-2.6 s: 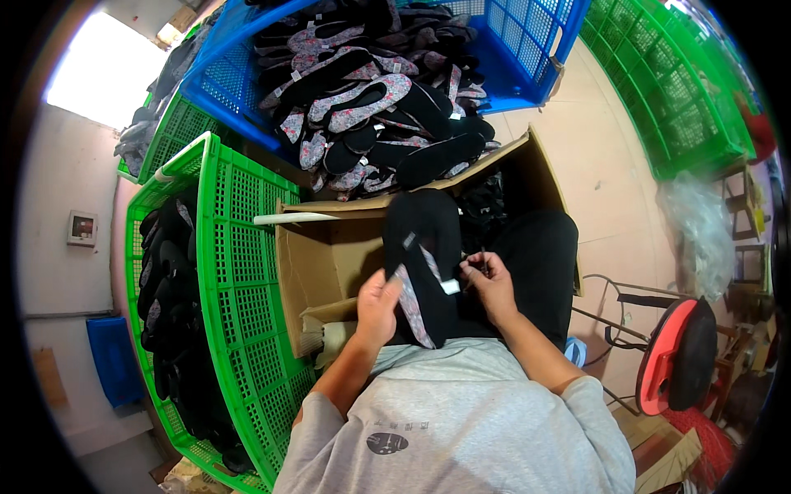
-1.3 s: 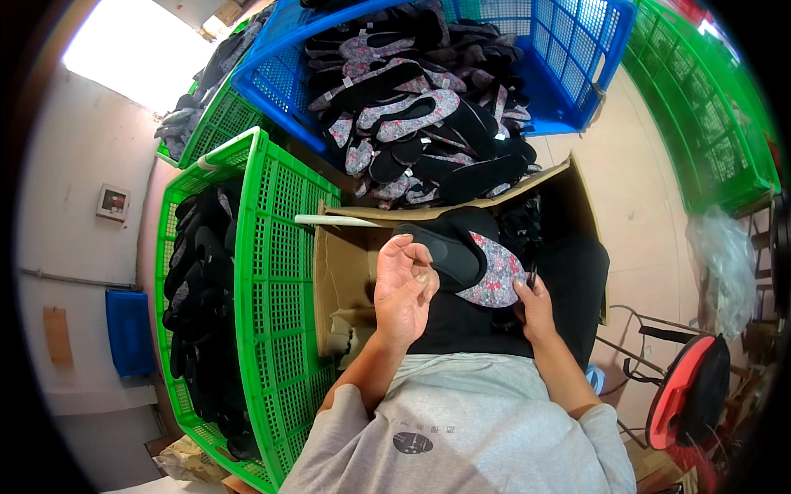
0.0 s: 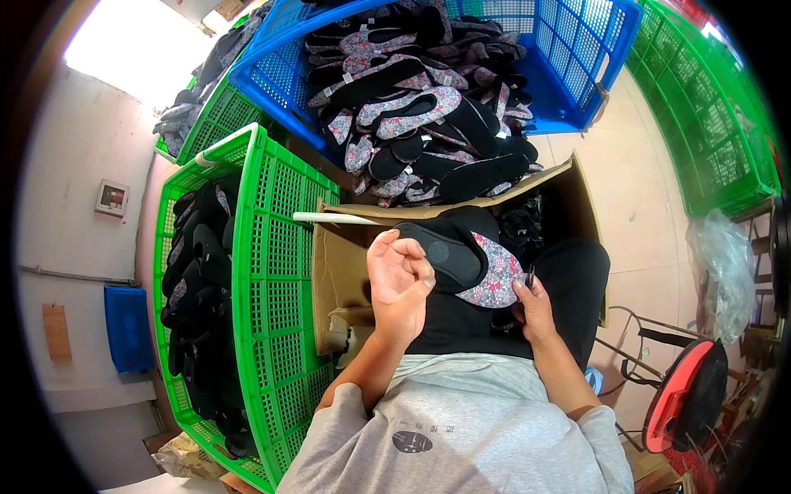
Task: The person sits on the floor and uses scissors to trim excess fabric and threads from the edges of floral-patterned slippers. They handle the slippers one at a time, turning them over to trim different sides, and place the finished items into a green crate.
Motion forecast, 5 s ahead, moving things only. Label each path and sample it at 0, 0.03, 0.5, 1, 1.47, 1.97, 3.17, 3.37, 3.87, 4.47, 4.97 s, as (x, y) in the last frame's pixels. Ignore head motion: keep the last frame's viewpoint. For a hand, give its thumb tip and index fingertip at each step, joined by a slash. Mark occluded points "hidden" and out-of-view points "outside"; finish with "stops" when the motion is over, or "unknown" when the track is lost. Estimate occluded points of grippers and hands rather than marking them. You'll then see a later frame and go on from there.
black slipper with floral lining: (467, 263) (467, 263) (467, 263) (468, 263) (467, 263) (467, 262) (464, 261) (471, 259) (536, 264) (486, 288) (470, 280)
small thread scissors: (529, 279) (529, 279) (530, 279) (530, 279) (529, 278) (529, 278) (530, 275) (544, 281) (576, 294) (504, 307) (495, 297)
left hand: (429, 279)/(396, 231) (428, 275)/(396, 229) (415, 262)/(399, 227) (421, 264)/(394, 227) (427, 267)/(393, 228) unknown
right hand: (518, 279)/(516, 282) (518, 280)/(516, 282) (517, 280)/(515, 282) (517, 279)/(515, 282) (517, 279)/(515, 282) (517, 280)/(515, 282) (520, 275)/(512, 276) (527, 281)/(525, 275) (548, 294)/(558, 276) (485, 331)/(494, 312) (472, 307)/(479, 294)

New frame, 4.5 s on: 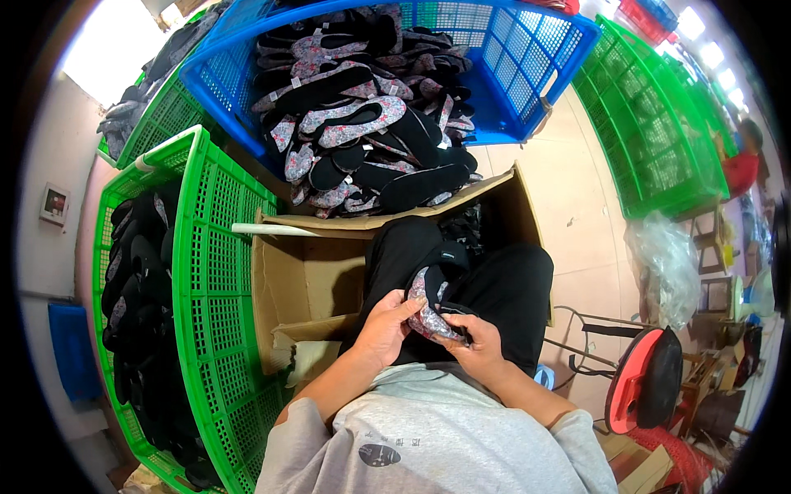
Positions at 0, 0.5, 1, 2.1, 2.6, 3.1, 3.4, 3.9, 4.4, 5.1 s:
black slipper with floral lining: (435, 296) (418, 289) (417, 270) (413, 270) (407, 272) (406, 264) (408, 265) (411, 265) (401, 266) (399, 269)
small thread scissors: (455, 314) (445, 304) (434, 259) (435, 243) (435, 264) (430, 257) (473, 246) (442, 259) (426, 264) (424, 269)
left hand: (418, 298)/(418, 299) (401, 290)/(396, 293) (392, 272)/(386, 266) (421, 294)/(410, 289) (371, 268)/(374, 261) (404, 279)/(397, 251) (406, 280)/(398, 255) (410, 275)/(407, 252) (382, 234)/(376, 228) (367, 248)/(366, 244)
right hand: (438, 339)/(445, 319) (423, 316)/(428, 303) (419, 268)/(430, 261) (416, 244)/(428, 245) (413, 269)/(420, 265) (415, 263)/(407, 266) (453, 251)/(445, 240) (443, 273)/(437, 252) (432, 275)/(426, 258) (431, 280)/(422, 261)

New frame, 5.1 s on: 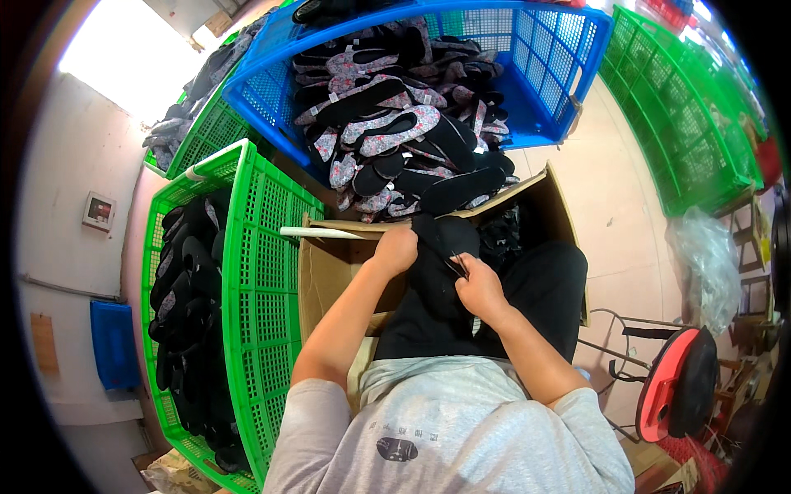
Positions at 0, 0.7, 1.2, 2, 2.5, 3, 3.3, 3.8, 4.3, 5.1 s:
black slipper with floral lining: (436, 268) (430, 294) (439, 308) (435, 297) (439, 297) (420, 287) (423, 306) (449, 334) (452, 322) (450, 320)
small thread scissors: (459, 267) (487, 297) (468, 296) (504, 286) (508, 283) (507, 278) (488, 335) (499, 307) (510, 278) (483, 291)
left hand: (407, 249)/(407, 246) (376, 250)/(390, 221) (417, 255)/(410, 235) (382, 243)/(392, 248) (380, 244)/(379, 242) (348, 267)/(339, 239) (384, 326)/(360, 273) (461, 384)/(438, 348) (467, 375)/(452, 363) (480, 380)/(475, 374)
right hand: (465, 278)/(457, 260) (472, 314)/(468, 304) (455, 301)/(466, 298) (485, 283)/(478, 281) (492, 271)/(488, 268) (502, 275)/(490, 288) (478, 295)/(475, 298) (474, 288)/(460, 295) (503, 272)/(489, 281) (477, 296)/(486, 297)

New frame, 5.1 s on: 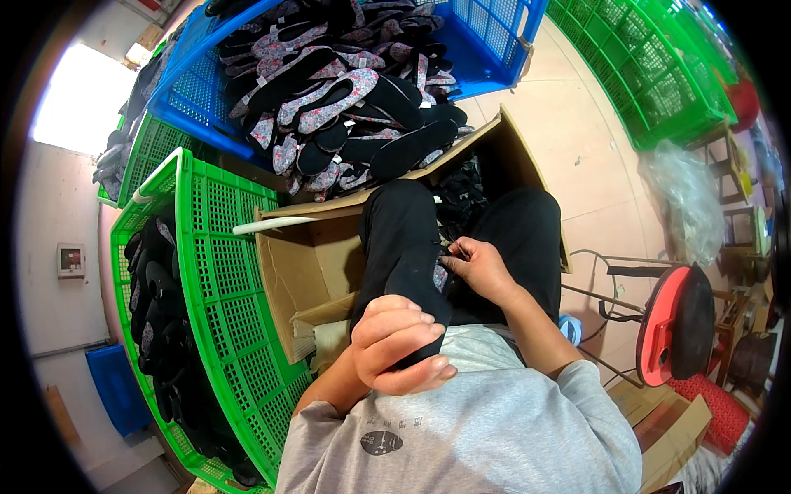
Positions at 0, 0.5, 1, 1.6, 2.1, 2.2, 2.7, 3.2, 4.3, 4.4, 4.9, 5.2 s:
black slipper with floral lining: (415, 294) (415, 281) (372, 273) (399, 263) (422, 236) (418, 236) (404, 245) (406, 253) (410, 271) (408, 270) (410, 268) (435, 246)
small thread scissors: (450, 253) (448, 248) (460, 249) hidden hidden hidden hidden (488, 213) (491, 233) (492, 234) (498, 240) (508, 233)
left hand: (456, 360)/(446, 358) (447, 327)/(374, 265) (348, 278)/(301, 207) (326, 230)/(364, 206) (369, 240)/(384, 233) (375, 238)/(392, 232) (386, 235)/(396, 223) (424, 285)/(411, 270) (468, 274)/(466, 259) (465, 268)/(466, 254) (471, 275)/(464, 271) (379, 251)/(367, 230)
right hand: (444, 260)/(454, 259) (432, 259)/(439, 242) (455, 246)/(436, 248) (456, 257)/(399, 276) (427, 268)/(433, 228) (422, 273)/(433, 227) (416, 285)/(425, 231) (489, 210)/(459, 195) (469, 238)/(458, 236) (469, 236)/(459, 239) (479, 241)/(476, 248) (495, 227)/(483, 234)

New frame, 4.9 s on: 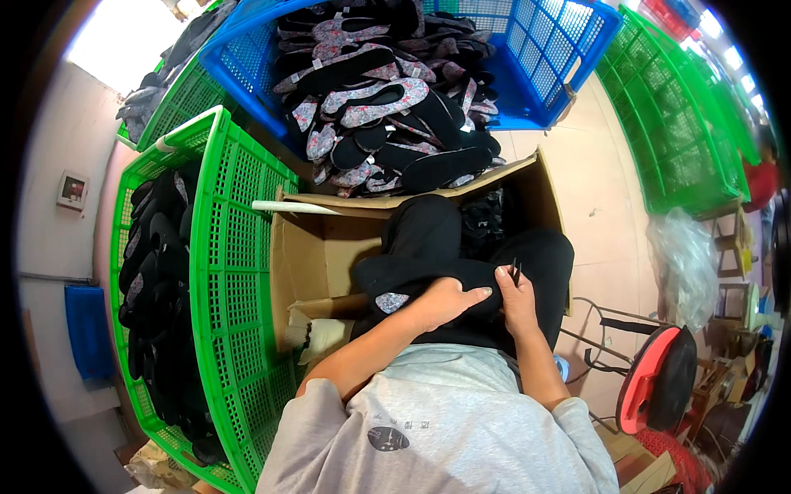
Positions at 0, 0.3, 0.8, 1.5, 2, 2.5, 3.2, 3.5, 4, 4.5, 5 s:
black slipper with floral lining: (426, 282) (454, 265) (436, 272) (450, 271) (470, 272) (476, 246) (468, 222) (274, 212) hidden hidden hidden
small thread scissors: (515, 272) (525, 267) (496, 276) hidden hidden hidden hidden (498, 276) (489, 278) (487, 279) (494, 275)
left hand: (484, 300)/(476, 295) (416, 259)/(412, 236) (385, 225)/(384, 218) (451, 236)/(405, 206) (465, 260)/(437, 210) (474, 256)/(425, 197) (473, 276)/(472, 250) (310, 235)/(307, 217) (304, 238)/(296, 231) (445, 184)/(446, 171) (460, 181)/(460, 178)
right hand: (499, 269)/(493, 275) (515, 259)/(501, 263) (487, 271)/(475, 280) (464, 288)/(456, 290) (464, 297)/(454, 310) (480, 276)/(470, 285) (501, 260)/(486, 263) (494, 263)/(487, 267) (484, 266)/(478, 269) (478, 273)/(470, 272) (483, 272)/(476, 269)

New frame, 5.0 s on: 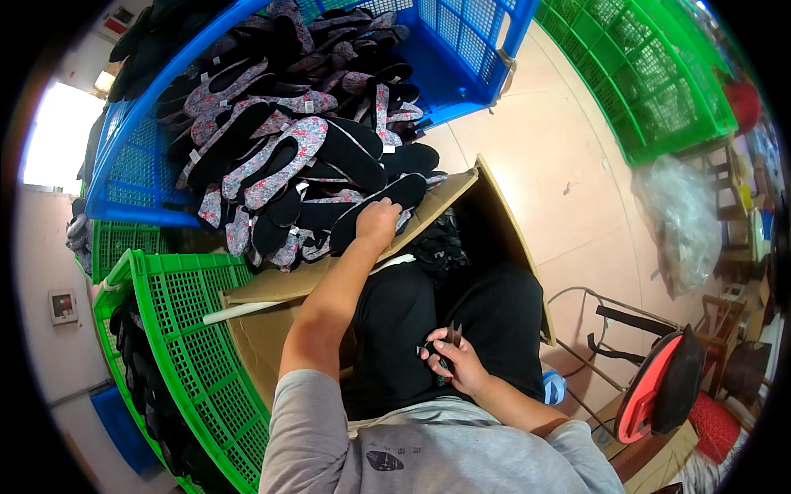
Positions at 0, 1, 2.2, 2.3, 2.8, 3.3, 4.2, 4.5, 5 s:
small thread scissors: (452, 341) (451, 341) (451, 339) (452, 338) (451, 337) (453, 334) (430, 364) (430, 362) (429, 355)
black slipper with floral lining: (381, 210) (382, 211) (368, 214) (358, 217) (335, 273) (379, 369) (372, 417) stops
left hand: (398, 217)/(397, 213) (367, 224)/(367, 223) (338, 235)/(322, 224) (327, 239)/(311, 228) (319, 319)/(300, 311) (372, 422)/(374, 429) (394, 398)/(391, 384) (406, 386)/(405, 372) (410, 381)/(399, 378)
right hand: (440, 341)/(431, 338) (439, 341)/(431, 338) (439, 338)/(432, 335) (439, 338)/(432, 335) (439, 335)/(432, 332) (441, 332)/(429, 327) (409, 376)/(414, 365) (408, 374)/(412, 366) (405, 370)/(406, 361)

